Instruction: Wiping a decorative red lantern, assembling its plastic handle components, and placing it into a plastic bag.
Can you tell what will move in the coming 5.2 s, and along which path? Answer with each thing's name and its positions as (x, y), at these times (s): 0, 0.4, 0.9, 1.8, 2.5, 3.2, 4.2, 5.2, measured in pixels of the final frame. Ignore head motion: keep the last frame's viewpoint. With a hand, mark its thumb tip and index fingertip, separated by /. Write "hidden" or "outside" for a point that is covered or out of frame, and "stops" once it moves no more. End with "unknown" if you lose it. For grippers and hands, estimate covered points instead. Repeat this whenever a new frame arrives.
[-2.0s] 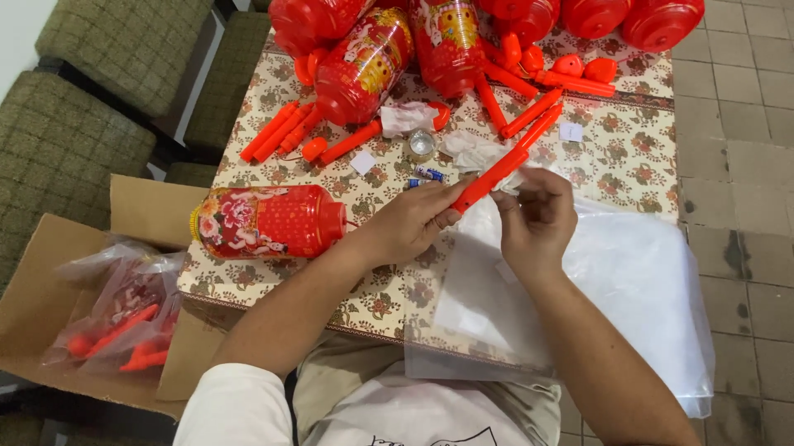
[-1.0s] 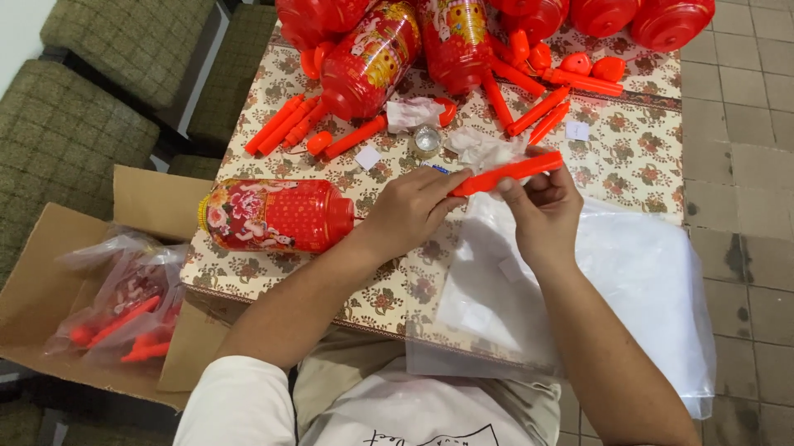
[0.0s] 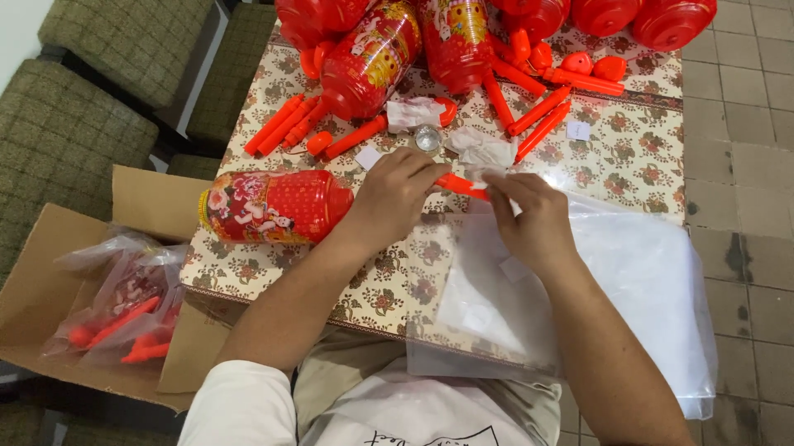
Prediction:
red plastic lantern handle: (465, 187) (456, 226) (455, 234) (457, 240) (424, 253) (391, 269) stops
small white wiping tissue: (485, 180) (491, 171) (443, 173) (421, 163) stops
clear plastic bag: (567, 294) (567, 294) (567, 294) (566, 290) (577, 269) (557, 257) (543, 217) (594, 243)
left hand: (445, 186)/(448, 172) (428, 221)/(433, 207) (446, 208)/(447, 200) (446, 238)/(452, 221) (433, 237)/(418, 225) (445, 185)/(430, 200) (435, 180)/(424, 145) (433, 217)/(452, 211)
right hand: (490, 189)/(484, 178) (509, 177)/(494, 163) (480, 204)/(451, 194) (498, 222)/(497, 217) (534, 188)/(533, 183) (549, 204)/(538, 184) (604, 192)/(592, 200) (624, 292)/(605, 327)

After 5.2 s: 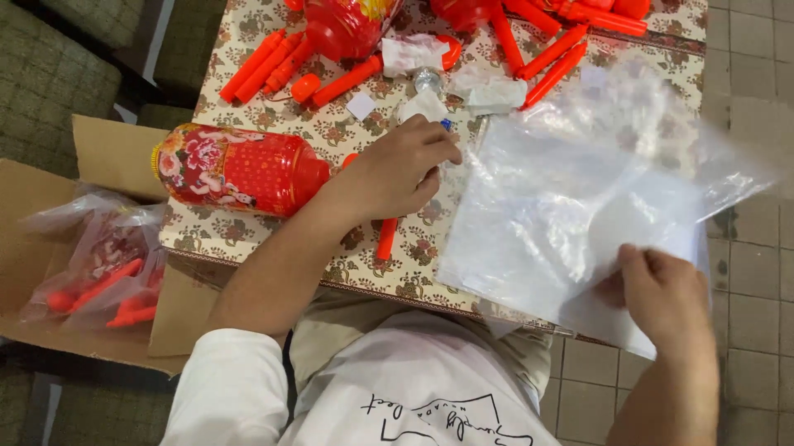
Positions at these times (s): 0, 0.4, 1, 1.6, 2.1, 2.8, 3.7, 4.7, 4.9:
red decorated lantern with yellow tassel: (241, 168) (241, 168) (262, 178) (297, 186) (375, 203) (367, 214) (424, 220) (417, 238) (417, 235)
red plastic lantern handle: (387, 233) (387, 233) (387, 233) (387, 233) (387, 233) (387, 233) hidden (450, 165) (458, 163)
clear plastic bag: (602, 198) (587, 202) (588, 201) (588, 207) (563, 223) (559, 220) (543, 216) (529, 210) (529, 207)
left hand: (434, 171)/(454, 163) (352, 198)/(386, 150) (266, 230)/(297, 135) (307, 244)/(316, 125) (396, 263)/(400, 132) (326, 236)/(297, 151) (338, 209)/(346, 161) (375, 186)/(381, 175) (382, 199)/(379, 171)
right hand: (630, 250)/(607, 285) (503, 234)/(489, 214) (478, 232)/(482, 212) (514, 180)/(511, 176) (488, 180)/(496, 180) (468, 182)/(469, 185) (429, 253)/(407, 177) (416, 273)/(377, 195) (414, 272)/(368, 195)

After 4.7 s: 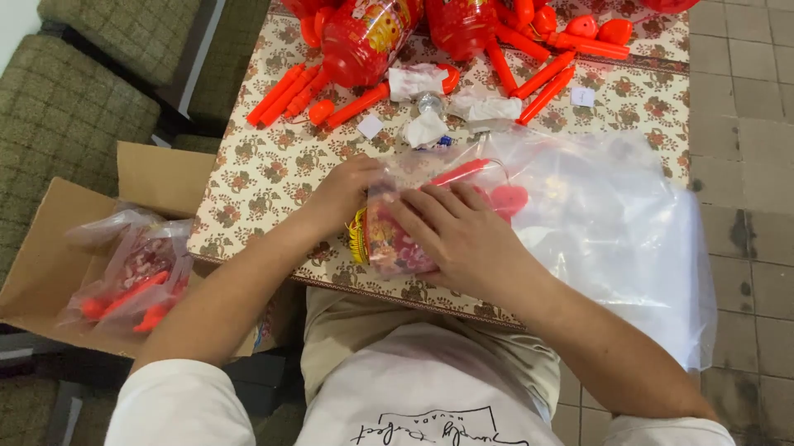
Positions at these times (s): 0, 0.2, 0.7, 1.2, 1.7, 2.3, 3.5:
red decorated lantern with yellow tassel: (419, 233) (420, 231) (429, 214) (459, 198) (487, 202) (561, 125) (462, 103)
red plastic lantern handle: (452, 176) (460, 175) hidden hidden hidden (452, 188) (419, 176)
clear plastic bag: (527, 217) (528, 215) (523, 210) (507, 184) (497, 183) (533, 126) (490, 55)
left hand: (385, 199)/(391, 190) (391, 212)/(389, 188) (393, 160)/(404, 156) (399, 149)/(401, 131) (413, 160)/(414, 143) (393, 33)/(521, 7) (351, 82)/(365, 96)
right hand: (422, 277)/(385, 201) (421, 276)/(377, 201) (435, 256)/(413, 171) (438, 271)/(465, 182) (457, 238)/(491, 181) (515, 221)/(625, 55) (576, 110)/(581, 123)

